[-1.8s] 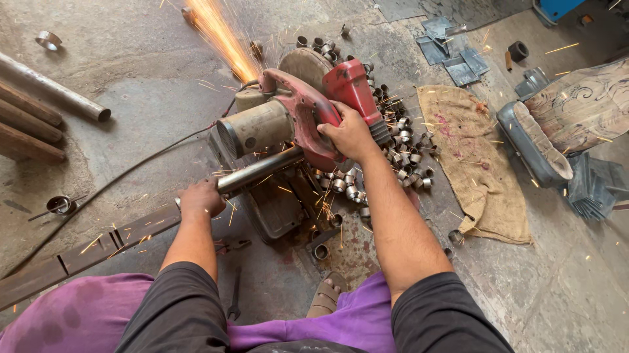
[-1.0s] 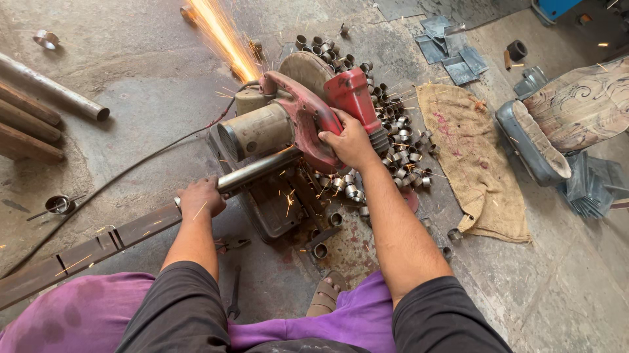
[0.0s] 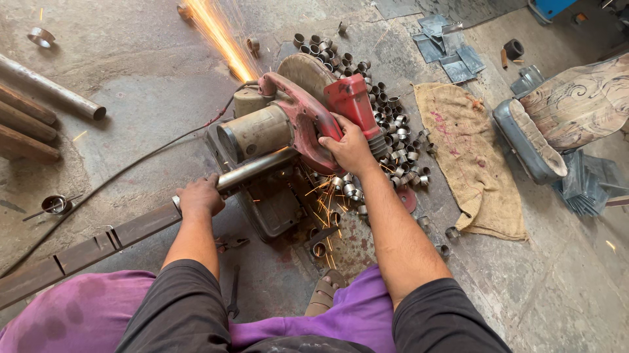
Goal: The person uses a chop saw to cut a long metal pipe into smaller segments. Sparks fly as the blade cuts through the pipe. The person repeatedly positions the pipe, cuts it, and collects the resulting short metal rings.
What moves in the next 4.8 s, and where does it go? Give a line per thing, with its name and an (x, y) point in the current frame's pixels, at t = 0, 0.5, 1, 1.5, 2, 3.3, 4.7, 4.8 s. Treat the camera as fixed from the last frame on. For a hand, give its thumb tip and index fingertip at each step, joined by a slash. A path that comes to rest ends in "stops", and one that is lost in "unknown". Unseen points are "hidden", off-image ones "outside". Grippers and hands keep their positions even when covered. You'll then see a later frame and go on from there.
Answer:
red chop saw head: (305, 116) (306, 118) (297, 77) (287, 73) (288, 76) (288, 86) (291, 91) (291, 91)
right hand: (321, 140)/(324, 117) (323, 147)/(327, 123) (301, 65)/(299, 59) (293, 56)/(293, 51) (296, 61)/(295, 55) (304, 84)/(303, 77) (305, 93)/(302, 80) (306, 94)/(303, 80)

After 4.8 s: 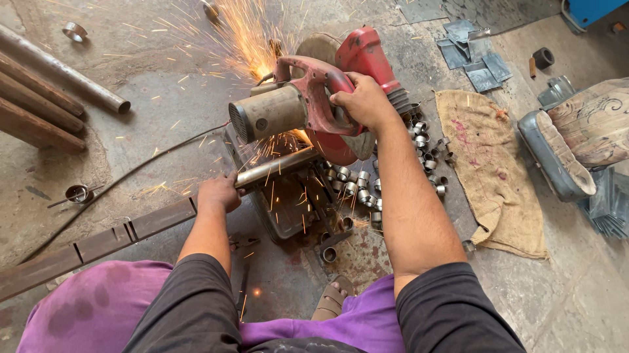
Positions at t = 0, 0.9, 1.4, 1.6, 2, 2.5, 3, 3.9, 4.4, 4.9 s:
red chop saw head: (318, 96) (318, 99) (319, 102) (319, 102) (318, 104) (319, 108) (320, 110) (320, 116) stops
right hand: (334, 100)/(331, 85) (335, 105)/(332, 86) (334, 110)/(334, 88) (335, 112)/(335, 90) (335, 117)/(338, 96) (335, 123)/(337, 101) (336, 128)/(338, 106) (337, 138)/(339, 115) (338, 140)/(340, 117) (338, 142)/(342, 120)

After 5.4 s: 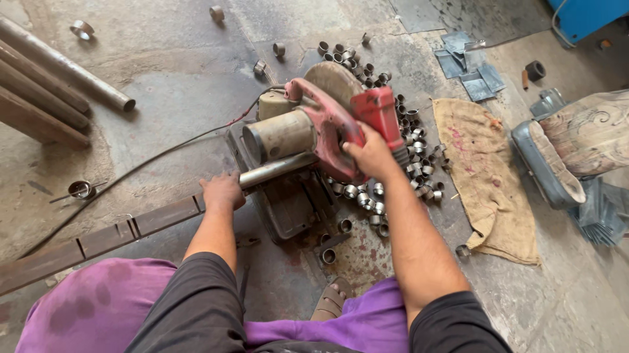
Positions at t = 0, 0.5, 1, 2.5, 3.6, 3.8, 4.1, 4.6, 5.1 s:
shiny steel pipe: (265, 173) (272, 179) (270, 168) (239, 154) (265, 174) (270, 171) stops
red chop saw head: (326, 122) (318, 81) (315, 77) (312, 73) (312, 75) (310, 76) (312, 76) (310, 75) (312, 83)
left hand: (235, 193)/(236, 178) (247, 196)/(242, 178) (252, 188)/(241, 173) (231, 175)/(217, 163) (242, 195)/(235, 180) (249, 192)/(240, 177) (249, 191)/(240, 174) (246, 192)/(240, 176) (247, 194)/(240, 180)
right hand: (344, 145)/(348, 124) (328, 64)/(328, 61) (324, 60)/(323, 56) (320, 50)/(319, 43) (322, 49)/(319, 44) (321, 53)/(320, 48) (323, 53)/(321, 49) (319, 52)/(318, 48) (325, 69)/(323, 64)

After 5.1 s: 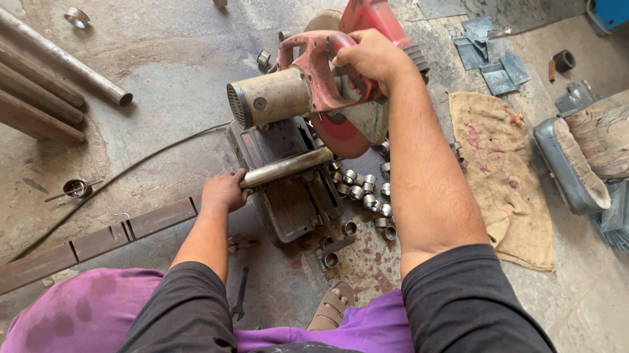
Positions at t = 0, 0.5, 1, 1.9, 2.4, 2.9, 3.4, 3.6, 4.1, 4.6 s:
red chop saw head: (322, 78) (319, 86) (319, 95) (322, 97) (324, 98) (327, 101) (327, 103) (327, 105) (328, 108) (329, 110)
right hand: (337, 64)/(335, 57) (336, 76)/(334, 66) (340, 97)/(337, 80) (341, 99)/(338, 81) (343, 102)/(340, 81) (344, 105)/(343, 83) (343, 110)/(344, 85) (344, 114)/(344, 90) (345, 119)/(348, 96) (346, 126)/(349, 103)

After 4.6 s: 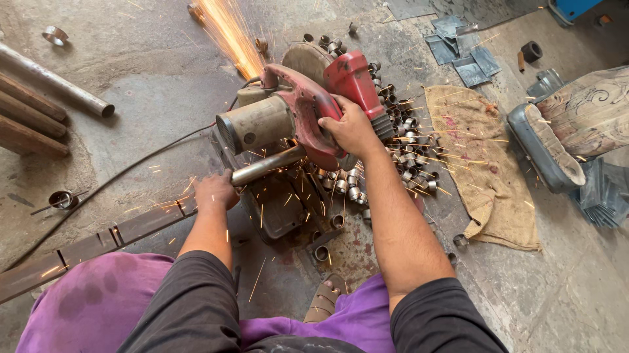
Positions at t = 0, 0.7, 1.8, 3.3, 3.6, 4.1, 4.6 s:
red chop saw head: (305, 108) (306, 112) (306, 117) (298, 76) (296, 75) (294, 72) (285, 64)
right hand: (321, 121)/(323, 100) (323, 131)/(325, 108) (324, 142)/(328, 118) (309, 57)/(308, 53) (306, 57)/(304, 51) (306, 55)/(305, 54) (293, 37)/(293, 35)

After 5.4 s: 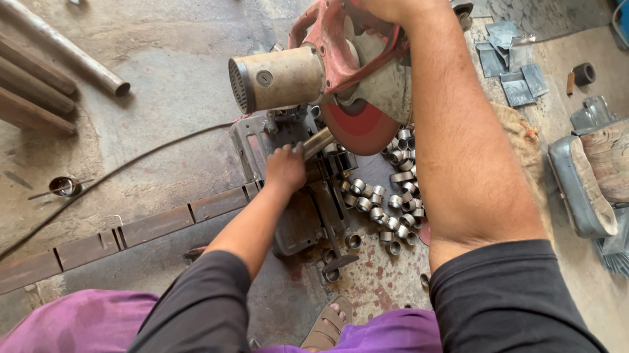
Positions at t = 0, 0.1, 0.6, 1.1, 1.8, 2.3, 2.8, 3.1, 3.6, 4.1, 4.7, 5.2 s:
shiny steel pipe: (311, 146) (316, 148) (288, 145) (289, 160) (292, 182) stops
red chop saw head: (339, 62) (342, 62) (347, 60) (352, 64) (348, 79) (354, 107) (356, 117) (358, 119) (362, 122) (364, 126) (364, 130) (365, 134)
left hand: (296, 163)/(298, 144) (304, 165)/(306, 143) (270, 156)/(273, 141) (261, 175)/(262, 151) (265, 200)/(260, 175) (263, 193)/(261, 175) (261, 189)/(259, 175) stops
right hand: outside/(368, 4) outside/(369, 7) outside/(367, 13) outside (368, 22)/(374, 18) (375, 98)/(382, 57) (378, 120)/(380, 101) (378, 124)/(381, 109) (378, 127)/(382, 112) (379, 131)/(383, 113) (378, 141)/(382, 117) (379, 147)/(382, 120)

